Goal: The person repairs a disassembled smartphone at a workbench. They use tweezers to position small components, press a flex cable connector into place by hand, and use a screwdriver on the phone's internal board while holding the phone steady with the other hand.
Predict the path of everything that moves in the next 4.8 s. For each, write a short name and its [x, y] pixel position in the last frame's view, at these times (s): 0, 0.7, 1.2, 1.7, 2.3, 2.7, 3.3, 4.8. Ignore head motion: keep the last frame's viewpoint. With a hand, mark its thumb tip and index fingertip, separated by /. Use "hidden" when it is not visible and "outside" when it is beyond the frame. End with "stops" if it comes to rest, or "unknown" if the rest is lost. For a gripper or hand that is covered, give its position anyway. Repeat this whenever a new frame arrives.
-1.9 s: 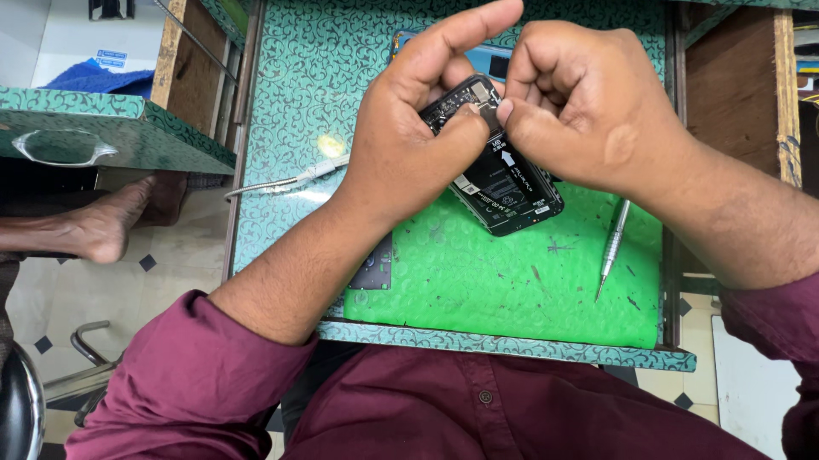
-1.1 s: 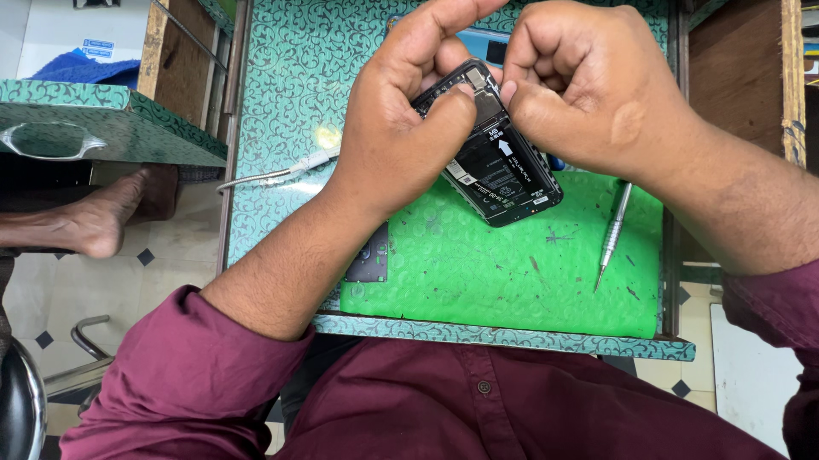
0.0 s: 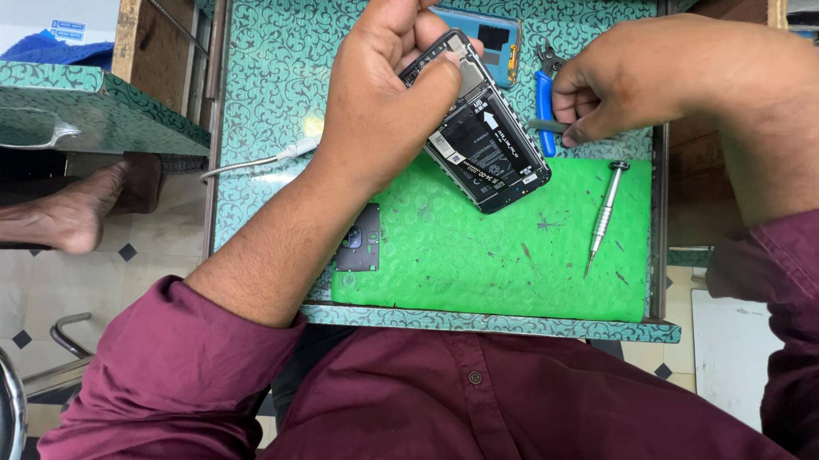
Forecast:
metal tweezers: [558, 128] [555, 90] [524, 22] [541, 30] [561, 36] [551, 31] [542, 32] [542, 42]
left hand: [445, 63]/[456, 12] [452, 71]/[458, 32] [452, 63]/[438, 68] [444, 53]/[445, 61] [446, 49]/[451, 55] [447, 51]/[455, 60] [448, 56]/[455, 64] [455, 52]/[469, 58]
right hand: [578, 140]/[583, 119] [553, 136]/[538, 127] [526, 31]/[510, 16] [511, 58]/[501, 34] [526, 65]/[509, 48] [517, 58]/[500, 33] [510, 52]/[497, 29] [514, 48]/[501, 31]

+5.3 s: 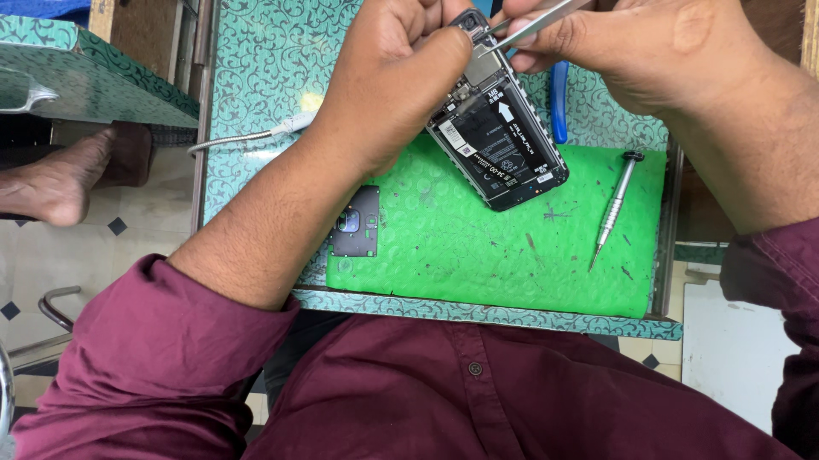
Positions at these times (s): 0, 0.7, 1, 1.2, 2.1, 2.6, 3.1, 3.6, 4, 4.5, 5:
metal tweezers: [553, 17] [540, 18] [538, 18] [539, 16] [562, 25] [555, 22] [557, 24] [549, 20] [556, 20] [557, 23] [535, 19]
left hand: [468, 36]/[478, 43] [464, 36]/[468, 46] [463, 41]/[470, 46] [464, 46]/[468, 53] [473, 50]/[488, 39] [479, 50]/[492, 45] [476, 54]/[485, 48] [472, 58]/[485, 38] stops
right hand: [534, 32]/[520, 3] [532, 28]/[512, 14] [534, 21]/[509, 11] [537, 20]/[515, 12] [542, 43]/[518, 26] [544, 39]/[523, 11] [539, 48]/[516, 19] [525, 41]/[513, 11] [534, 42]/[517, 16] [541, 43]/[522, 16] [528, 34]/[512, 15]

